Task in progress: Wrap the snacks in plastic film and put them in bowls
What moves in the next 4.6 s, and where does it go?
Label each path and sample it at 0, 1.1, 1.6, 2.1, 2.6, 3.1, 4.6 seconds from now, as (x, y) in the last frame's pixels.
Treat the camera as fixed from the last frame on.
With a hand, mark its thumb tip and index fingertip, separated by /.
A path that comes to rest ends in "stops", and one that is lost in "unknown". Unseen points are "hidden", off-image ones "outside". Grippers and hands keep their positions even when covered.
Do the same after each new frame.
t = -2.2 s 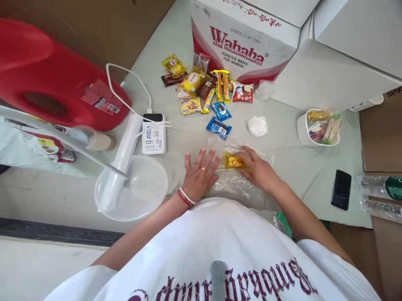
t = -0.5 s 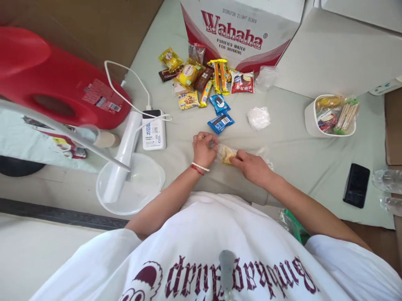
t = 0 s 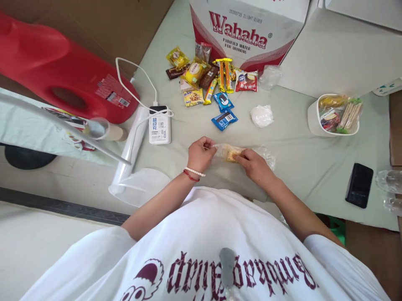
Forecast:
yellow snack packet: (233, 155) (237, 151) (241, 148) (290, 128) (345, 105) stops
clear plastic film sheet: (237, 155) (238, 150) (242, 147) (290, 127) (346, 104) stops
clear round plastic bowl: (143, 186) (143, 186) (158, 185) (179, 164) (226, 153) (301, 120) (291, 108)
clear plastic film sheet: (270, 77) (270, 77) (270, 77) (270, 77) (270, 77) (270, 77) (273, 63)
left hand: (220, 148)/(217, 146) (205, 174)/(221, 158) (157, 184)/(173, 181) (163, 157)/(168, 148) (210, 148)/(211, 144) (286, 129)/(278, 124) (214, 145)/(215, 149)
right hand: (240, 160)/(232, 161) (227, 165)/(231, 150) (251, 154)/(246, 147) unknown

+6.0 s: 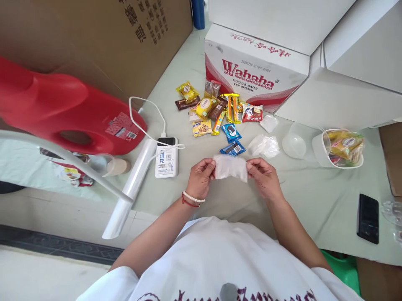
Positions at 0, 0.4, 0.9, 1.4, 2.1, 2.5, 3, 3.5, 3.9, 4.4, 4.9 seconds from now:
clear plastic film sheet: (231, 167) (232, 173) (225, 169) (226, 175) (227, 182) (227, 185) (224, 187) (219, 184) (219, 187) (226, 189) (230, 189)
left hand: (219, 162)/(217, 164) (226, 171)/(226, 172) (198, 166)/(193, 165) (233, 185)/(227, 193) (243, 193)/(234, 197) (237, 202)/(232, 206) (212, 178)/(210, 183) (207, 186)/(203, 187) (203, 183)/(199, 181) (239, 160)/(234, 167) (241, 169)/(235, 172)
right hand: (247, 165)/(247, 166) (256, 171)/(252, 172) (254, 179)/(256, 180) (257, 198)/(258, 199) (249, 218)/(252, 219) (243, 188)/(242, 190) (240, 185)/(240, 182) (234, 179)/(236, 171) (238, 170)/(238, 171) (243, 174)/(234, 168) (246, 176)/(237, 175)

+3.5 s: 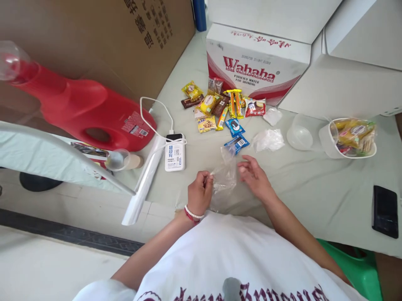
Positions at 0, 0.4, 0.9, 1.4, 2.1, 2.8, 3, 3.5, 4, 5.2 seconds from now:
clear plastic film sheet: (224, 174) (224, 176) (230, 177) (234, 177) (237, 171) (237, 154) (238, 156) (238, 156) (244, 156) (222, 171)
left hand: (212, 176)/(209, 177) (209, 173)/(205, 171) (242, 149)/(237, 157) (244, 158)/(239, 162) (234, 166)/(231, 154) (251, 202)/(249, 190) (250, 190)/(249, 186) (245, 180)/(246, 183) (244, 173)/(242, 174) (202, 191)/(198, 197)
right hand: (238, 168)/(240, 162) (241, 159)/(242, 162) (247, 164)/(238, 158) (250, 165)/(241, 165) (244, 172)/(247, 177) (248, 167)/(252, 171) (257, 165)/(255, 172) (249, 179)/(249, 182) (238, 185)/(240, 189) (224, 202)/(222, 199)

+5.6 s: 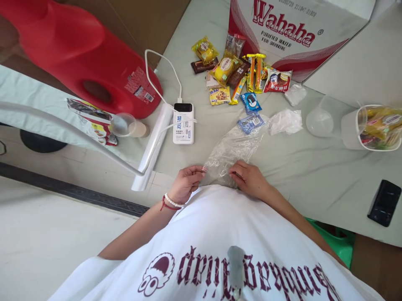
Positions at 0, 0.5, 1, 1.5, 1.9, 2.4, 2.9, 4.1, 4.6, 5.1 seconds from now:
clear plastic film sheet: (231, 152) (234, 147) (239, 158) (255, 158) (257, 163) (257, 159) (256, 156) (241, 166) (243, 169) (248, 158)
yellow snack packet with white label: (225, 69) (225, 69) (225, 69) (225, 69) (225, 69) (225, 69) (225, 69) (252, 159) (239, 159) (246, 160)
left hand: (209, 174)/(207, 171) (215, 171)/(212, 171) (228, 161)/(225, 149) (232, 162)/(233, 161) (228, 154)/(227, 151) (245, 163)/(254, 153) (236, 153)/(233, 150) (216, 175)/(220, 148) (209, 176)/(226, 166) (215, 159)/(218, 162)
right hand: (232, 174)/(229, 176) (227, 170)/(226, 172) (250, 157)/(255, 159) (263, 150)/(266, 153) (265, 162)/(277, 139) (265, 155)/(265, 157) (284, 159)/(283, 161) (254, 164)/(250, 151) (241, 170)/(241, 152) (272, 182)/(269, 185)

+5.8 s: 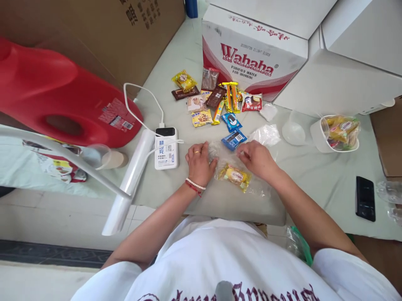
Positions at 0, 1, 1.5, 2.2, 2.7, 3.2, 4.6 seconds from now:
clear plastic film sheet: (234, 170) (241, 175) (262, 174) (338, 128) (343, 131) stops
yellow snack packet with white label: (234, 176) (239, 175) (259, 175) (338, 130) (343, 133) stops
clear plastic film sheet: (264, 135) (264, 135) (264, 135) (264, 135) (263, 137) (261, 140) (245, 168)
left hand: (216, 158)/(209, 144) (235, 175)/(228, 168) (251, 198)/(257, 177) (212, 189)/(217, 187) (203, 191)/(210, 195) (211, 187)/(219, 188) (243, 167)/(236, 170)
right hand: (239, 157)/(235, 157) (256, 178)/(254, 178) (277, 177)/(273, 170) (356, 138)/(356, 134) (279, 130)/(274, 130) (262, 141)/(258, 136) (257, 173)/(258, 175)

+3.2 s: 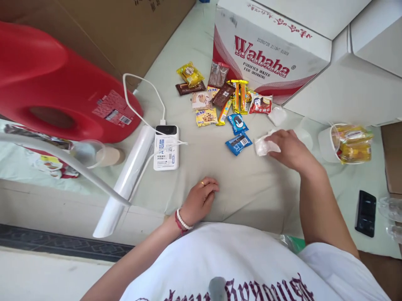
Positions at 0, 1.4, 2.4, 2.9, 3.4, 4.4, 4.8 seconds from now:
clear plastic film sheet: (266, 145) (248, 174) (272, 172) (278, 179) (250, 156) (238, 163) (236, 172)
left hand: (211, 192)/(219, 194) (248, 177)/(240, 178) (223, 178)/(224, 176) (264, 211)/(258, 193) (228, 184)/(225, 179) (230, 162)/(228, 167) (227, 160)/(227, 170)
right hand: (268, 147)/(265, 141) (262, 184)/(262, 185) (297, 180)/(295, 181) (326, 176)/(320, 173) (278, 150)/(279, 152) (252, 169)/(252, 168) (261, 179)/(260, 177)

